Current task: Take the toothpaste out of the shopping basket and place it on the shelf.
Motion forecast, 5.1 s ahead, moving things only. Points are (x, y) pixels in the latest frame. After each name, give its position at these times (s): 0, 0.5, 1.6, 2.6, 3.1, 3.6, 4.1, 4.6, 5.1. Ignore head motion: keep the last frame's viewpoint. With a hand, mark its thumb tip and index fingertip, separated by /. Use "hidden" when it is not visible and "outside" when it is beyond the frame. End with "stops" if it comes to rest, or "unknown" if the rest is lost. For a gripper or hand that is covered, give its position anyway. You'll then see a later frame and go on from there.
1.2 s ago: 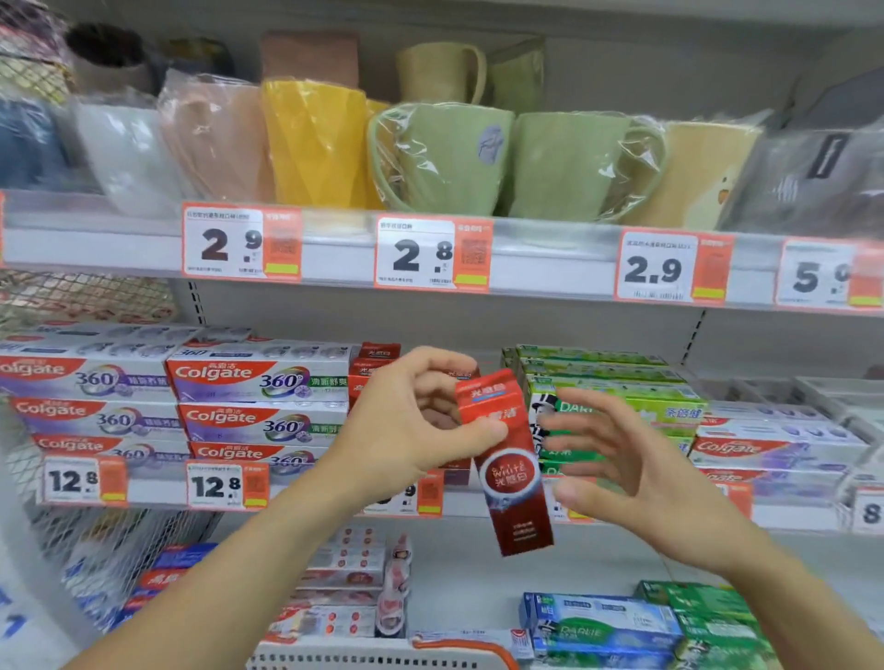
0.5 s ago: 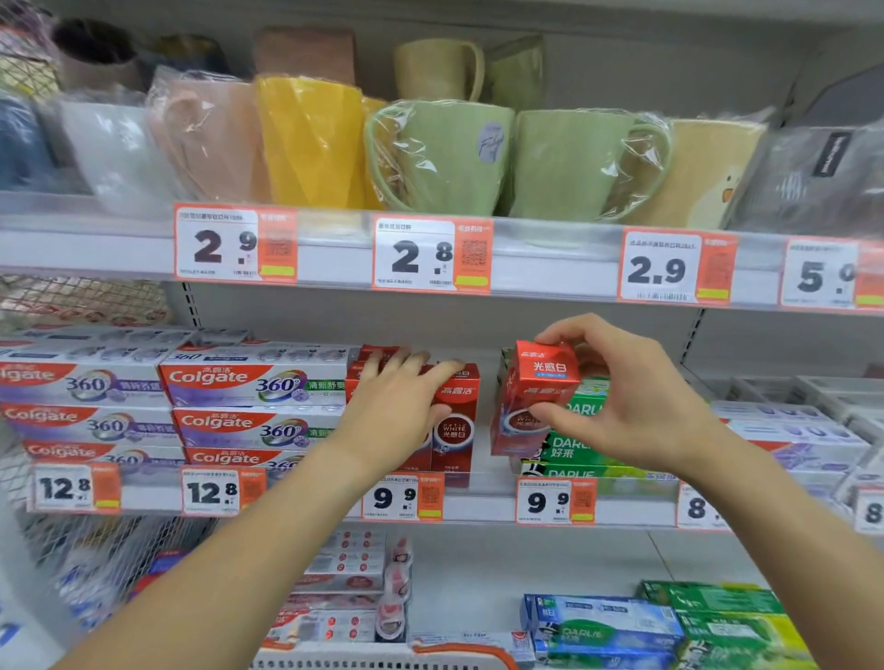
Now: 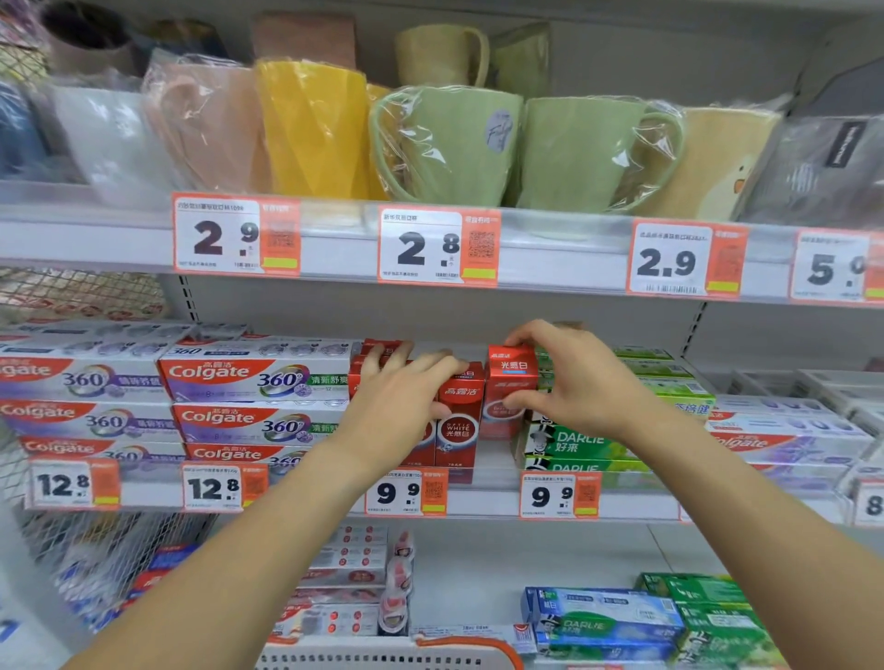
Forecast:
red Colgate toothpaste box: (510, 394) (503, 416) (510, 391) stops
left hand: (453, 398)/(465, 354) (453, 398)/(466, 342) (222, 409)/(202, 319) (174, 404)/(162, 322) (170, 404)/(162, 328) (170, 410)/(161, 322) (186, 404)/(175, 320) (202, 397)/(200, 321) (204, 399)/(198, 322)
right hand: (500, 401)/(505, 342) (496, 403)/(498, 355) (310, 406)/(288, 330) (306, 407)/(279, 335) (306, 402)/(277, 330) (303, 399)/(279, 332) (299, 397)/(276, 329) (309, 408)/(279, 334) (308, 407)/(281, 328)

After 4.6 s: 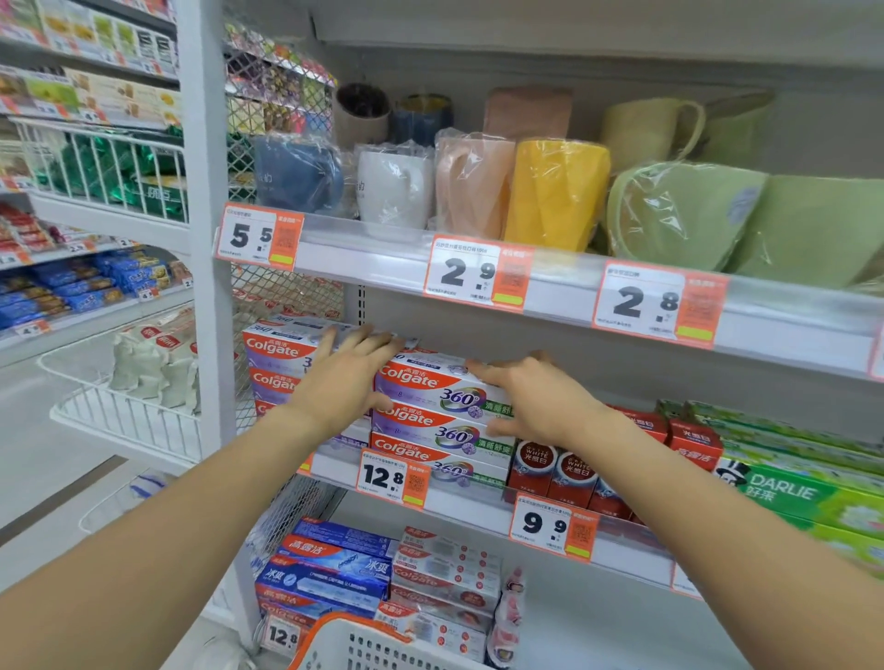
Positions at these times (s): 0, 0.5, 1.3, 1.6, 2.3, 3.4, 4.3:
red Colgate toothpaste box: (693, 452) (693, 452) (693, 452) (693, 452) (693, 452) (693, 452) (679, 477)
left hand: (396, 397)/(404, 334) (397, 399)/(403, 334) (756, 498)/(756, 413) (719, 511)/(717, 411) (721, 508)/(704, 438) (644, 472)/(635, 384) (604, 445)/(596, 380)
right hand: (483, 425)/(466, 355) (485, 424)/(471, 351) (822, 549)/(812, 447) (824, 542)/(814, 444) (837, 546)/(813, 433) (751, 480)/(743, 418) (672, 448)/(672, 408)

